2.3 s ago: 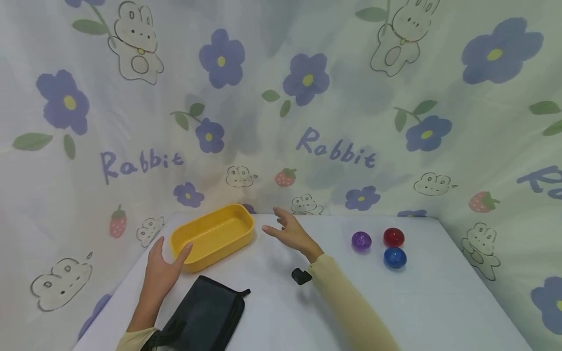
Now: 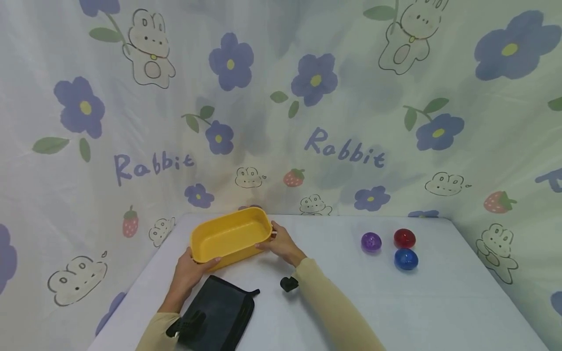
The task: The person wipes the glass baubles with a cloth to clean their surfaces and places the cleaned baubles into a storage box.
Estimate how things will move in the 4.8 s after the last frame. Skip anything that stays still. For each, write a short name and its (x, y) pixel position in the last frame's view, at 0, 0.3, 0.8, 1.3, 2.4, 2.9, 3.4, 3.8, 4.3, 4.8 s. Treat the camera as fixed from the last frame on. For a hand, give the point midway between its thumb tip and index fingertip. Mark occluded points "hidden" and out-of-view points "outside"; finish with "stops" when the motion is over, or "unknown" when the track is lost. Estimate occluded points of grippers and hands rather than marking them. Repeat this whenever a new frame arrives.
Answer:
yellow plastic storage box: (231, 238) (233, 239) (241, 237) (252, 237) (277, 240) (289, 241) (296, 245) stops
left hand: (200, 256) (202, 255) (210, 253) (219, 253) (244, 252) (255, 251) (262, 254) (263, 260) (255, 257) (203, 266)
right hand: (252, 234) (252, 234) (258, 235) (269, 236) (296, 242) (307, 246) (316, 252) (319, 256) stops

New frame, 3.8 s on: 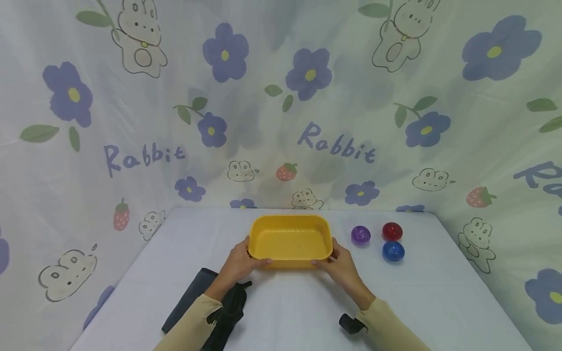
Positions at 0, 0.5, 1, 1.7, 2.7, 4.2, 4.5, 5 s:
left hand: (256, 253) (248, 250) (195, 260) (183, 291) stops
right hand: (311, 249) (311, 252) (309, 251) (309, 251) (310, 250) (396, 248) (393, 254) (389, 251)

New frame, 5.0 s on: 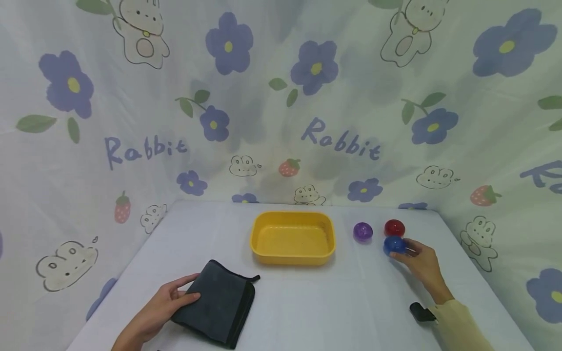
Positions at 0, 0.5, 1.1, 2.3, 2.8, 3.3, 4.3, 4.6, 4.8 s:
dark gray cloth: (216, 302) (218, 302) (223, 294) (257, 247) (272, 237) (279, 235) (281, 238) stops
blue glass bauble: (394, 247) (393, 248) (388, 248) (320, 231) (299, 229) (295, 230) (293, 231) (295, 229) (298, 227)
left hand: (187, 287) (189, 285) (196, 272) (235, 226) (255, 219) (267, 226) (268, 229) stops
right hand: (391, 249) (389, 250) (385, 250) (316, 232) (293, 231) (289, 231) (286, 231) (288, 230) (291, 228)

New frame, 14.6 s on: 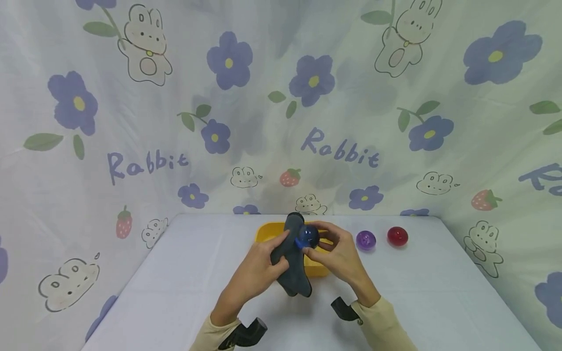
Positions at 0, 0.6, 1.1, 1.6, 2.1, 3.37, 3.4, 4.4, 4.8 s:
blue glass bauble: (307, 238) (307, 241) (300, 247) (300, 243) (307, 234) (302, 247) (302, 247) (309, 236) (306, 241)
right hand: (297, 239) (295, 242) (290, 249) (290, 245) (298, 237) (291, 249) (291, 249) (300, 237) (296, 243)

